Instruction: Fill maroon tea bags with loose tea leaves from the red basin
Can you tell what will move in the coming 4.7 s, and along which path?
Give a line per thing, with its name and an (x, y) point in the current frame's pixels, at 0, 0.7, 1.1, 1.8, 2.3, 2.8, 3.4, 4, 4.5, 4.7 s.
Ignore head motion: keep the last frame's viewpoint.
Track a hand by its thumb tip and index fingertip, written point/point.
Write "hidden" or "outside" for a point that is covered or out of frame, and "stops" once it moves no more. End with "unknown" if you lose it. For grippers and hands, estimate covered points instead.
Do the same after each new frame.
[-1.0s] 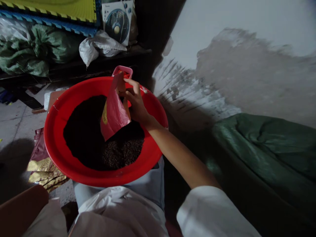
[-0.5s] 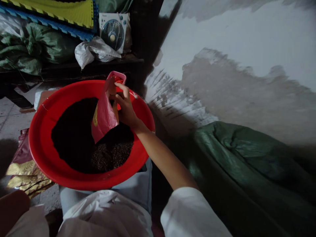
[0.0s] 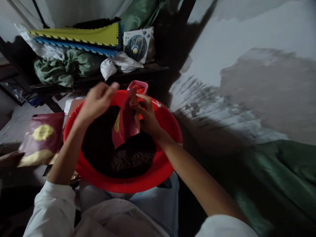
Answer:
maroon tea bag: (126, 120) (121, 106) (120, 126) (123, 136) (124, 130) (119, 114) (111, 117) (112, 115) (109, 107) (110, 117)
right hand: (132, 116)/(128, 109) (136, 116)/(136, 114) (143, 124)/(139, 118) (117, 167)/(115, 162) unknown

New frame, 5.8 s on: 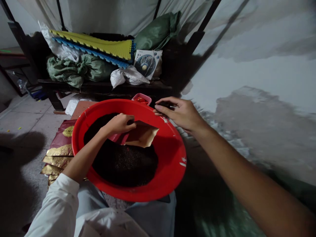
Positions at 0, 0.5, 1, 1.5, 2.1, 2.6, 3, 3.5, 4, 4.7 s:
maroon tea bag: (136, 134) (134, 133) (133, 130) (130, 121) (132, 122) (133, 123) (134, 124) stops
left hand: (134, 125)/(131, 127) (132, 121)/(130, 123) (130, 117)/(137, 114) (123, 110)/(127, 106) (125, 111)/(129, 109) (127, 112)/(131, 111) stops
right hand: (155, 107)/(155, 104) (141, 121)/(137, 113) (147, 125)/(137, 111) (146, 128)/(145, 129) (146, 146)/(149, 145) unknown

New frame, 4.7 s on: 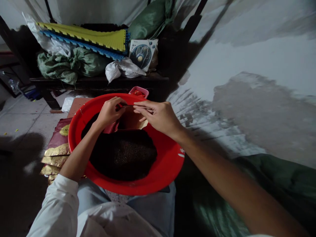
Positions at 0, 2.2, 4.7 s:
maroon tea bag: (128, 120) (134, 132) (135, 132)
left hand: (123, 108)/(127, 106) (130, 119)/(135, 117) (131, 120)/(129, 117)
right hand: (135, 109)/(132, 104) (164, 175)/(162, 173) (127, 164)/(120, 163)

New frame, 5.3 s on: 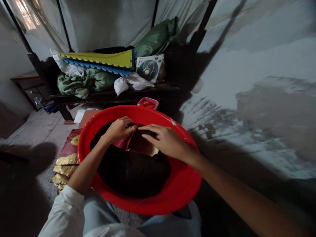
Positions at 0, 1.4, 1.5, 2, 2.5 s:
right hand: (143, 135)/(136, 130) (145, 195)/(136, 186) (145, 193)/(138, 188) (147, 152)/(143, 150) (148, 135)/(137, 129)

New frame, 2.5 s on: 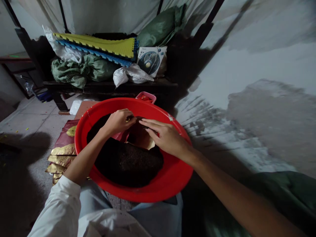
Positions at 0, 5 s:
left hand: (135, 119)/(133, 120) (124, 163)/(127, 160)

